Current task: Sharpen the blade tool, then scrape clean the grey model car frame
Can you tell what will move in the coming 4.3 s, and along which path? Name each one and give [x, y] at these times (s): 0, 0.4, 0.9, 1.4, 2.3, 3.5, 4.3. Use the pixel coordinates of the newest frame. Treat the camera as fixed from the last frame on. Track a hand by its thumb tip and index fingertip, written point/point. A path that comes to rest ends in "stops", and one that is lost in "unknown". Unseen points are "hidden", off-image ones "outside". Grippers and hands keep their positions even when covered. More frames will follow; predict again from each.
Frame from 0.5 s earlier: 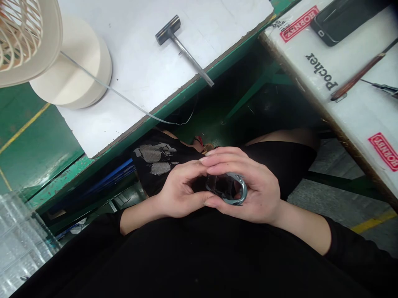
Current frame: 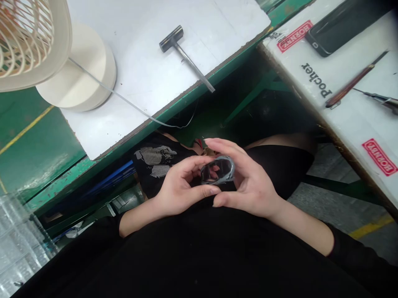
grey model car frame: [217, 171] [215, 174] [208, 174] [210, 175] [207, 174] [205, 169] [205, 170]
left hand: [219, 195]/[216, 161] [211, 179]/[217, 162] [211, 183]/[209, 150] [211, 186]/[211, 154] [208, 178]/[206, 151] [210, 181]/[203, 148] [209, 181]/[202, 150]
right hand: [210, 202]/[207, 150] [223, 155]/[211, 147] [214, 159]/[219, 174] [217, 158]/[223, 176] [215, 165]/[217, 173] [215, 167]/[221, 176] [215, 168]/[222, 177]

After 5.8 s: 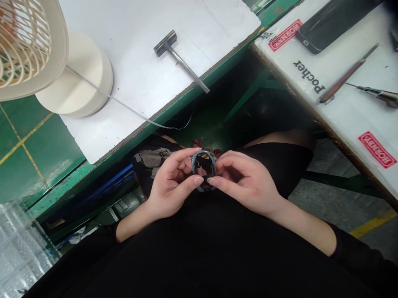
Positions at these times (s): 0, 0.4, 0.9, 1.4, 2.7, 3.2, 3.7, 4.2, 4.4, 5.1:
grey model car frame: [204, 170] [203, 169] [204, 169] [202, 170] [205, 180] [205, 179] [205, 180] [209, 172] [207, 175] [207, 169]
left hand: [203, 181]/[201, 149] [204, 183]/[200, 150] [205, 182]/[200, 150] [199, 175]/[197, 148] [202, 178]/[206, 156] [200, 173]/[206, 154] [202, 176]/[208, 156] [211, 188]/[208, 166] [210, 188]/[205, 170] [204, 182]/[199, 164]
right hand: [205, 179]/[213, 175] [208, 179]/[213, 175] [208, 178]/[211, 175] [210, 175]/[213, 170] [212, 179]/[222, 178] [210, 184]/[214, 171] [207, 186]/[212, 168] [216, 176]/[218, 172] [214, 180]/[212, 177] [214, 175]/[217, 173]

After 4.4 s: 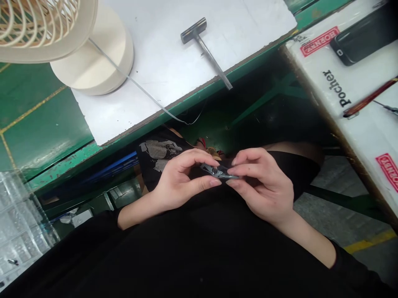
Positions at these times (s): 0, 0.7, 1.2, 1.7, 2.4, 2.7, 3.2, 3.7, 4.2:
grey model car frame: [219, 172] [220, 167] [221, 171] [220, 170] [224, 164] [223, 165] [221, 170] [223, 167] [221, 160]
left hand: [220, 186]/[219, 167] [216, 179]/[213, 160] [215, 159]/[216, 158] [218, 163]/[215, 162] [217, 172]/[213, 158] [218, 173]/[213, 158] [220, 166]/[216, 159] [220, 175]/[218, 161] [219, 176]/[216, 151]
right hand: [225, 179]/[226, 174] [226, 174]/[231, 172] [235, 158]/[231, 159] [233, 158]/[230, 159] [236, 158]/[236, 162] [236, 158]/[235, 164] [235, 161]/[235, 165] [236, 155]/[235, 161] [232, 154]/[228, 152]

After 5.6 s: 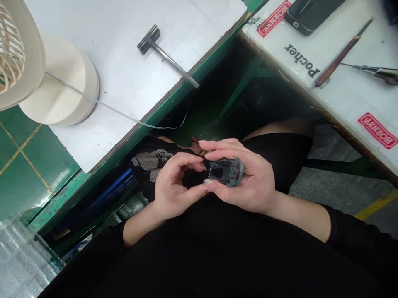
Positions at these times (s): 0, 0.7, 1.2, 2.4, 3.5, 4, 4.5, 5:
grey model car frame: [225, 171] [219, 168] [221, 168] [207, 160] [210, 158] stops
left hand: [215, 187]/[204, 163] [218, 195]/[210, 159] [222, 195]/[218, 166] [202, 167]/[201, 151] [212, 177]/[207, 159] [211, 175]/[203, 158] [212, 175]/[201, 161] [208, 172]/[201, 156]
right hand: [200, 185]/[204, 162] [194, 190]/[196, 155] [195, 188]/[199, 164] [218, 152]/[216, 155] [220, 148]/[220, 153] stops

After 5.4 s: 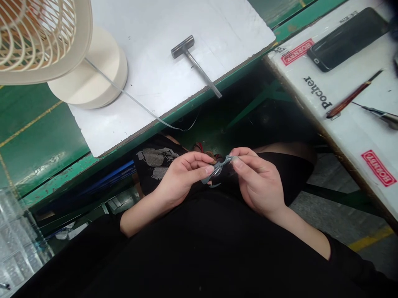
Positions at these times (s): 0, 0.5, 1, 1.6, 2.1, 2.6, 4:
left hand: [218, 168]/[213, 162] [219, 175]/[219, 164] [219, 180]/[222, 164] [218, 168]/[217, 161] [221, 186]/[216, 157] [221, 187]/[219, 161] [218, 166]/[216, 159]
right hand: [231, 160]/[229, 164] [233, 158]/[231, 162] [233, 157]/[232, 161] [230, 158]/[229, 163] [231, 155]/[224, 146] [216, 167]/[221, 149] [232, 159]/[225, 146]

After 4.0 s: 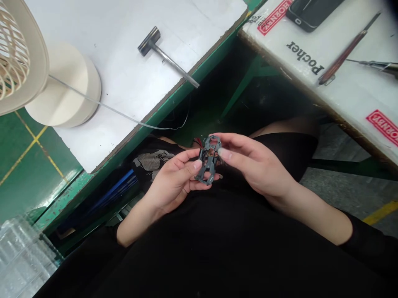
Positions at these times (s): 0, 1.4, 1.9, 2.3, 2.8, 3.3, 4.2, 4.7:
grey model car frame: [208, 159] hidden [200, 144] [202, 155] [198, 169] [200, 174] stops
silver-handled blade tool: [378, 67] outside outside [359, 72] hidden hidden hidden hidden
right hand: [217, 151]/[210, 139] [394, 76]/outside unknown

